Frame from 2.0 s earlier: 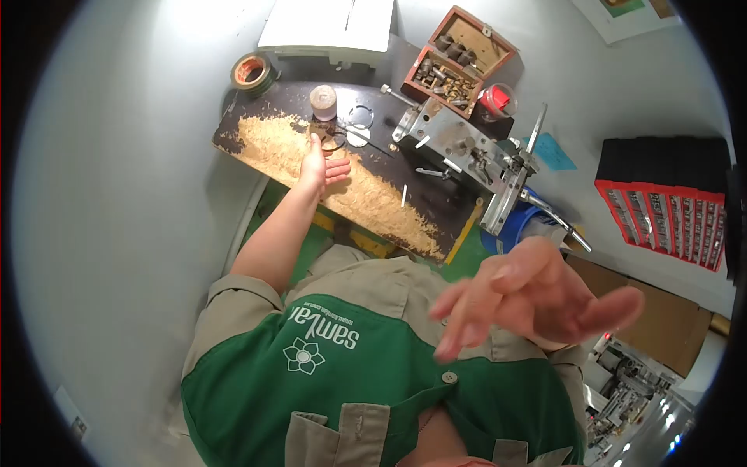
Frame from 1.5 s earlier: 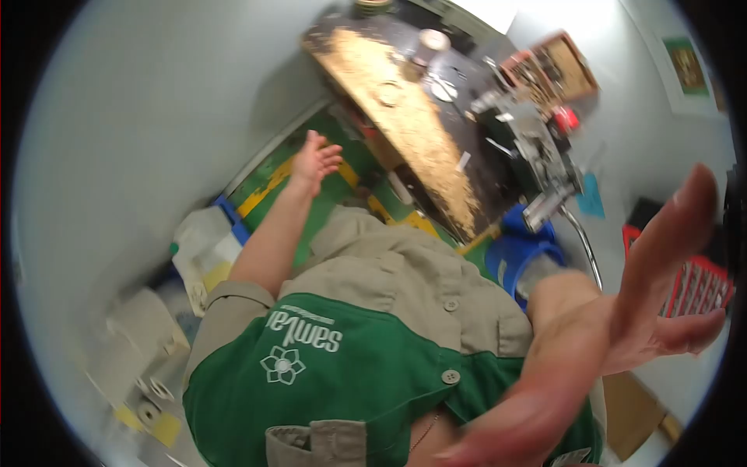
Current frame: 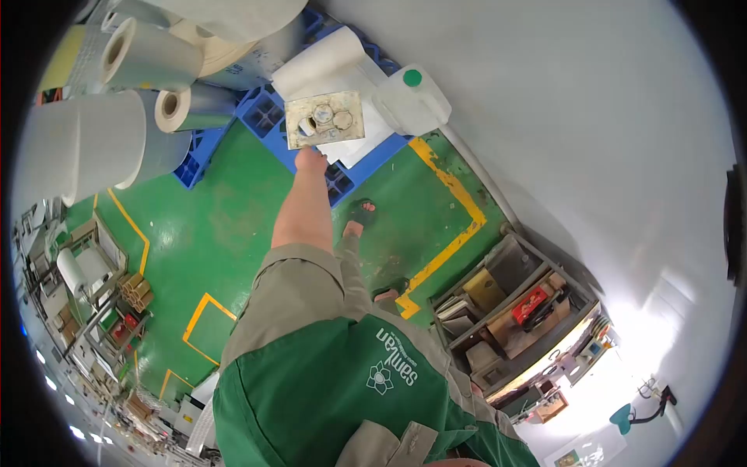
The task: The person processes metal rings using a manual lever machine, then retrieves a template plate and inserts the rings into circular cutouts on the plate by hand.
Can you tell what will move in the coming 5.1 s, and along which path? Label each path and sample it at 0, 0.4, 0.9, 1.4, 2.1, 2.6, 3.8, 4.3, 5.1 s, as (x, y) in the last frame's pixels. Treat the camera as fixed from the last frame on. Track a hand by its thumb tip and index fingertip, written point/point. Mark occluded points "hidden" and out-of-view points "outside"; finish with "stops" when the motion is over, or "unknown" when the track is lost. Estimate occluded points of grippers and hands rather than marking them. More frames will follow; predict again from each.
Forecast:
stained white template plate with circular cutouts: (324, 119) (345, 123) (535, 401) (525, 400) (528, 389) (518, 384) stops
thin metal ring: (552, 349) (552, 349) (552, 349) (552, 349) (549, 348) (549, 352) (516, 373) stops
left hand: (306, 142)/(312, 144) (311, 142)/(316, 139) (508, 358)/(508, 354) (517, 383)/(513, 381) (561, 359)/(560, 360) (557, 367)/(557, 367) (529, 382)/(532, 381) stops
right hand: (458, 382)/(457, 383) (459, 359)/(454, 359) (498, 404)/(484, 389) (501, 396)/(496, 393) (533, 382)/(530, 379) (541, 378)/(538, 375) (524, 387)/(520, 389) stops

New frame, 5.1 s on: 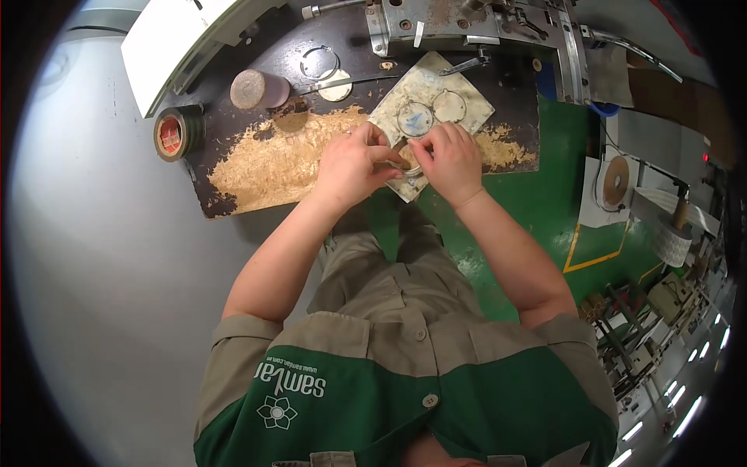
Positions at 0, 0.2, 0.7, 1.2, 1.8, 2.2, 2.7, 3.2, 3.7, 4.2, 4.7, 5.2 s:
left hand: (397, 179)/(398, 163) (399, 177)/(396, 165) (396, 174)/(395, 163) (381, 158)/(392, 153) (378, 159)/(395, 151) (379, 156)/(393, 154) (380, 155)/(395, 160) (380, 154)/(394, 158) (381, 154)/(391, 158) (380, 154)/(392, 153) (378, 151)/(391, 151) (376, 158)/(391, 157)
right hand: (415, 144)/(430, 146) (414, 144)/(430, 146) (407, 183)/(408, 172) (408, 179)/(408, 170) (410, 182)/(409, 175) (408, 181)/(408, 174) (422, 156)/(431, 151) (418, 147)/(431, 159) (418, 154)/(433, 151) (399, 181)/(402, 171) (398, 177)/(400, 168) (398, 173)/(400, 166)

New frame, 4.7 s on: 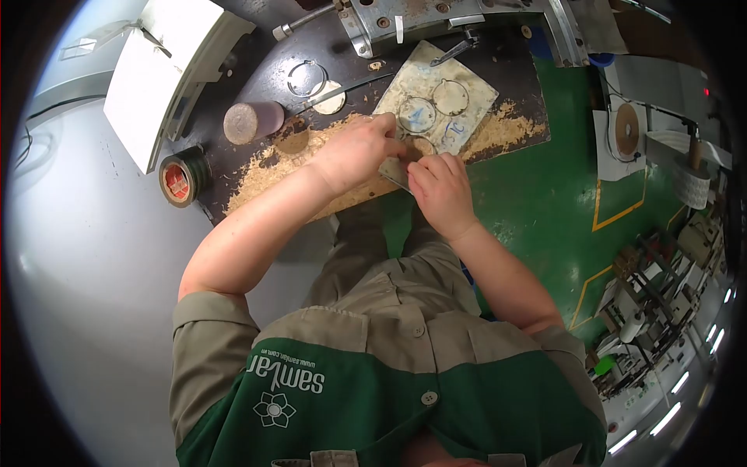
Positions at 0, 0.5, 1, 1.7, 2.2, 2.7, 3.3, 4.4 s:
pinkish cylinder with worn brown end: (252, 121) (252, 121) (252, 121) (252, 121) (252, 121) (252, 121) (252, 121) (222, 133)
left hand: (386, 156)/(399, 152) (386, 162)/(401, 159) (389, 160)/(399, 156) (395, 158)/(400, 160) (391, 158)/(395, 159) (385, 153)/(399, 152) (390, 161)/(398, 160) (391, 158)/(398, 119)
right hand: (412, 177)/(412, 168) (411, 173)/(411, 166) (411, 173)/(414, 167) (423, 142)/(428, 140) (414, 173)/(420, 163) (411, 173)/(415, 168) (418, 170)/(420, 161) (230, 140)/(210, 135)

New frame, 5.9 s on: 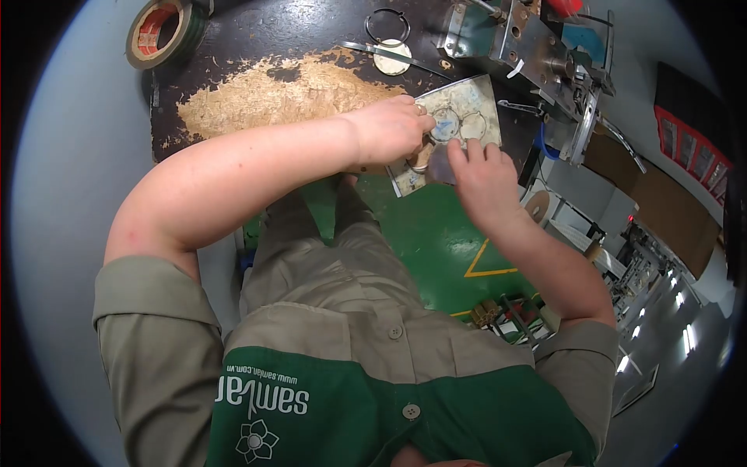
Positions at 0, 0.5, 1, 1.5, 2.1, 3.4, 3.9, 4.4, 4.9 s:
pinkish cylinder with worn brown end: (446, 165) (482, 168) (423, 107) (327, 32) stops
left hand: (406, 155)/(405, 152) (408, 155)/(409, 156) (420, 151)/(440, 128) (400, 163)/(411, 160) (401, 170)/(433, 136) (419, 158)/(414, 150) (421, 150)/(414, 147) (420, 151)/(418, 141) (417, 145)/(417, 139)
right hand: (465, 169)/(459, 146) (476, 189)/(502, 154) (315, 28)/(310, 6) (459, 153)/(464, 149) (438, 156)/(444, 158) (437, 154)/(446, 157) (433, 150)/(446, 159) (433, 151)/(444, 160) (438, 153)/(449, 159)

